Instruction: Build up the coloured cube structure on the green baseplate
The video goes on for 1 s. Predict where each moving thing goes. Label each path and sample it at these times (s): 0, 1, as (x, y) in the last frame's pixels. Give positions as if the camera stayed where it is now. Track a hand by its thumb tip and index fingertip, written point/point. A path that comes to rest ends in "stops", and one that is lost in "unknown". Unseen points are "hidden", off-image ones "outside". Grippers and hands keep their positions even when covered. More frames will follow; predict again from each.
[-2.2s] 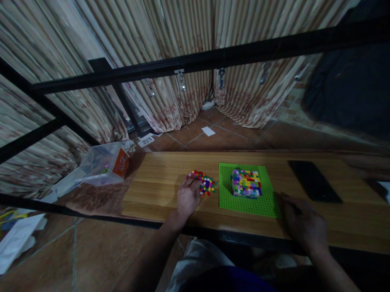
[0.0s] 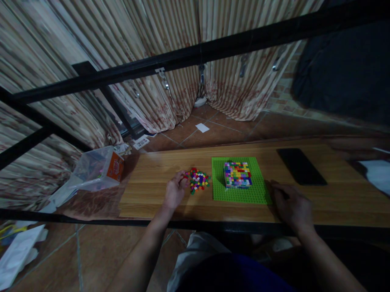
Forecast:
left hand: (187, 179)/(188, 173) (189, 181)/(195, 180)

